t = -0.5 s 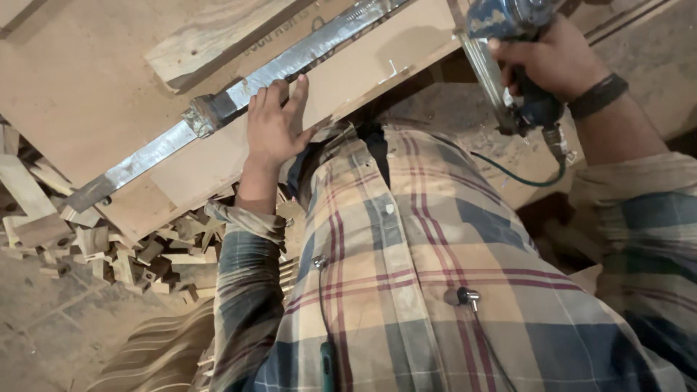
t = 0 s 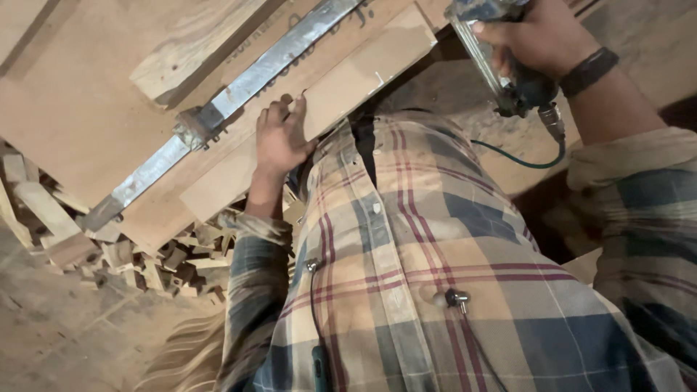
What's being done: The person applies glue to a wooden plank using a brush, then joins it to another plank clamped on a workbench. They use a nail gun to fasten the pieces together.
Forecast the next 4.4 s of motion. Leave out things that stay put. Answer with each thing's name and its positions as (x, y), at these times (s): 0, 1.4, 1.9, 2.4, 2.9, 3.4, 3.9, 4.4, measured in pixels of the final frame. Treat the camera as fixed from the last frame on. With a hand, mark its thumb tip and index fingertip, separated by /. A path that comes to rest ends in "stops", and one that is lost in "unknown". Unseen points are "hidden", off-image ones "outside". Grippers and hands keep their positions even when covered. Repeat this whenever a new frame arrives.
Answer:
blue pneumatic nail gun: (503, 44) (459, 63) (466, 53) (451, 57) (459, 49) (422, 75) stops
long flat pale wooden plank: (314, 111) (286, 113) (297, 98) (313, 89) (305, 85) (320, 71) (321, 69) (312, 69)
left hand: (314, 144)/(302, 97) (287, 146)/(271, 96) (298, 129)/(284, 75) (322, 110)/(306, 54) (296, 130)/(267, 70) (307, 119)/(274, 65) (308, 116)/(276, 62) (281, 117)/(251, 81)
right hand: (482, 28)/(486, 30) (441, 73)/(448, 71) (447, 57)/(449, 57) (433, 62)/(437, 63) (440, 51)/(444, 50) (406, 83)/(410, 81) (400, 84)/(400, 76) (401, 83)/(403, 80)

